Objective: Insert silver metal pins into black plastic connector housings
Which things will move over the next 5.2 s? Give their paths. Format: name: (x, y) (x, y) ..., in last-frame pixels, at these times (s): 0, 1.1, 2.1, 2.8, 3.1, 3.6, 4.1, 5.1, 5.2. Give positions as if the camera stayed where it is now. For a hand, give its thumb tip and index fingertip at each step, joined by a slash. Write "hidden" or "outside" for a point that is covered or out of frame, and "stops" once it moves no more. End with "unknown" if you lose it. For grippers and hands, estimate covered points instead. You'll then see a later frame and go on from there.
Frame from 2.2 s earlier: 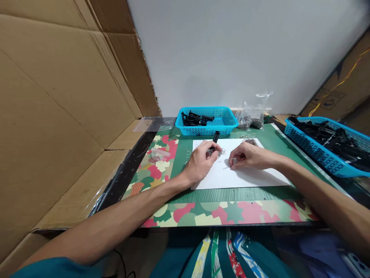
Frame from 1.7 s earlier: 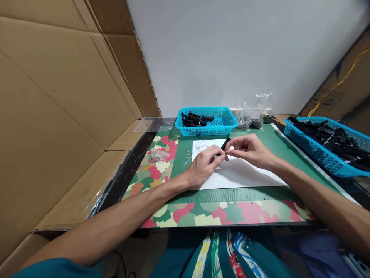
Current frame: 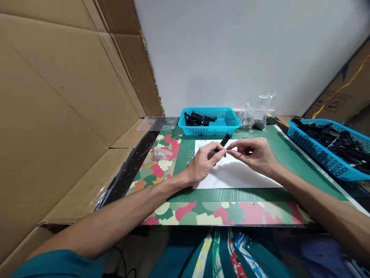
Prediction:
black plastic connector housing: (224, 142) (225, 141) (227, 153) (229, 157) (231, 161) (228, 162) (227, 162) (227, 160) (231, 159)
thin metal pick tool: hidden (239, 162) hidden hidden (244, 142) (234, 146) (233, 146) (233, 147) (236, 139)
left hand: (226, 150)/(224, 156) (227, 152)/(225, 140) (224, 148)/(232, 148) (227, 161)/(225, 156) (227, 164)/(226, 161) (227, 165)/(226, 160) (227, 165)/(227, 162) (227, 163)/(226, 163) (226, 162)/(226, 160)
right hand: (228, 151)/(228, 153) (232, 152)/(227, 156) (233, 151)/(229, 154) (232, 154)/(232, 157) (238, 139)/(234, 148) (225, 154)/(228, 160) (224, 156)/(228, 159) (224, 154)/(229, 158) (229, 143)/(233, 151)

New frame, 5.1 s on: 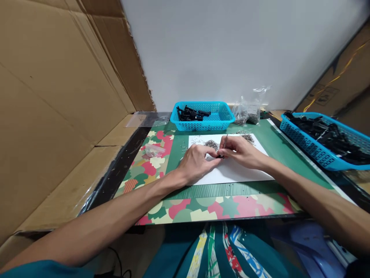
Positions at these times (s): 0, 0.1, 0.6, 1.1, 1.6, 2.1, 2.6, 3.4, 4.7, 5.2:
black plastic connector housing: (220, 156) (224, 155) (221, 147) (273, 107) (302, 114) hidden hidden hidden hidden hidden
black plastic connector housing: hidden hidden hidden hidden hidden hidden (196, 114) (220, 143) (208, 132) (208, 131)
thin metal pick tool: (226, 142) (229, 134) hidden hidden hidden hidden hidden hidden hidden hidden
left hand: (220, 159)/(219, 159) (219, 157)/(219, 156) (217, 151)/(218, 146) (210, 146)/(217, 141) (208, 153)/(218, 152) (213, 164)/(220, 162) (214, 170)/(219, 169) (219, 147)/(219, 143) (210, 137)/(209, 136) (214, 141)/(212, 142)
right hand: (217, 150)/(223, 154) (222, 139)/(226, 146) (228, 145)/(230, 149) (277, 108)/(275, 110) (310, 114)/(311, 114) (210, 121)/(216, 125) (200, 117)/(201, 118) (228, 138)/(229, 143) (215, 156)/(215, 158) (220, 158)/(217, 161)

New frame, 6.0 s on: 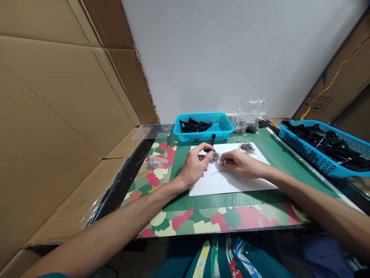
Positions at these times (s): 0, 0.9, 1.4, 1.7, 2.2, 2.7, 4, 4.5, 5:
black plastic connector housing: (212, 142) (221, 150) (218, 149) (218, 147) (216, 147) (219, 147) (218, 148) (217, 157) (225, 162)
left hand: (215, 152)/(215, 153) (221, 156)/(218, 161) (221, 155)/(216, 160) (219, 155)/(217, 157) (219, 155)/(216, 141) (220, 155)/(222, 147) (218, 152)/(222, 149) (215, 152)/(216, 146) (220, 165)/(217, 163)
right hand: (221, 166)/(224, 169) (220, 156)/(222, 160) (220, 158)/(220, 160) (222, 156)/(221, 158) (226, 156)/(221, 159) (228, 157)/(221, 163) (223, 157)/(216, 156) (226, 155)/(220, 158) (225, 164)/(222, 166)

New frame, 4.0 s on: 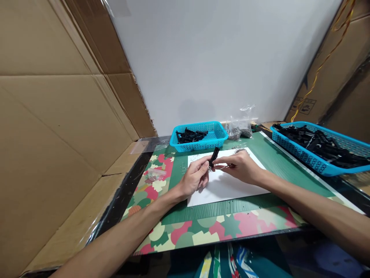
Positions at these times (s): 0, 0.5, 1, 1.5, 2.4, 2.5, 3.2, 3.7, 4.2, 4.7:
black plastic connector housing: (214, 157) (214, 165) (222, 169) (223, 171) (224, 173) (224, 173) (220, 175) (219, 175) (219, 176) (220, 172)
left hand: (213, 161)/(218, 157) (211, 160)/(212, 155) (217, 173)/(214, 171) (217, 175)/(216, 172) (219, 176)/(218, 173) (219, 176)/(218, 173) (219, 177)/(219, 173) (219, 176)/(219, 173) (221, 180)/(219, 176) (222, 180)/(219, 176)
right hand: (219, 165)/(212, 165) (222, 163)/(217, 166) (222, 172)/(219, 174) (219, 153)/(222, 165) (212, 159)/(221, 167) (214, 156)/(223, 167) (224, 174)/(224, 178) (223, 173)/(226, 178) (224, 177)/(226, 181) (227, 175)/(224, 179)

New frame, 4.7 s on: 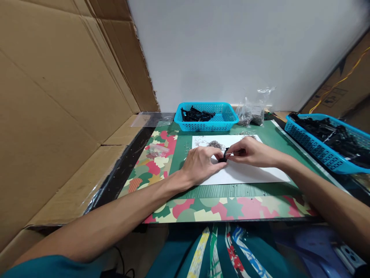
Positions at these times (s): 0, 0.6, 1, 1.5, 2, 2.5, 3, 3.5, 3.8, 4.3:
thin metal pick tool: hidden hidden hidden hidden hidden (237, 142) (231, 143) (228, 145) (228, 144) (235, 141)
right hand: (232, 159)/(227, 162) (230, 160)/(226, 162) (231, 161)/(230, 164) (228, 160)/(230, 163) (230, 161)/(228, 163) (237, 127)/(231, 142) (226, 137)/(227, 151) (221, 140)/(227, 155) (219, 140)/(227, 156) (231, 127)/(233, 147)

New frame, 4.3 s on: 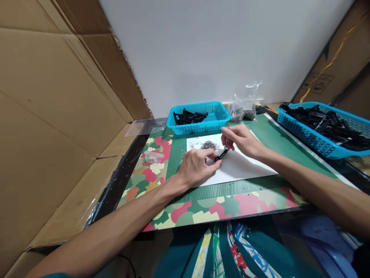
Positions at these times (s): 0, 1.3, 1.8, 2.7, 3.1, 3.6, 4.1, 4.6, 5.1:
black plastic connector housing: (222, 154) (219, 146) (210, 136) (215, 139) (217, 139) (223, 153) stops
thin metal pick tool: (226, 141) hidden hidden hidden hidden hidden hidden hidden (237, 128)
left hand: (219, 161)/(217, 160) (217, 156)/(221, 151) (215, 147)/(217, 147) (216, 149)/(217, 152) (217, 150)/(221, 152) (224, 160)/(223, 154) (225, 162)/(224, 158) (222, 158)/(224, 161) (224, 159)/(226, 158)
right hand: (220, 127)/(225, 146) (234, 145)/(233, 149) (223, 141)/(226, 144) (218, 147)/(219, 150) (221, 139)/(224, 142) (226, 149)/(232, 149) (227, 154)/(230, 155) (225, 154)/(230, 156) (227, 127)/(227, 141)

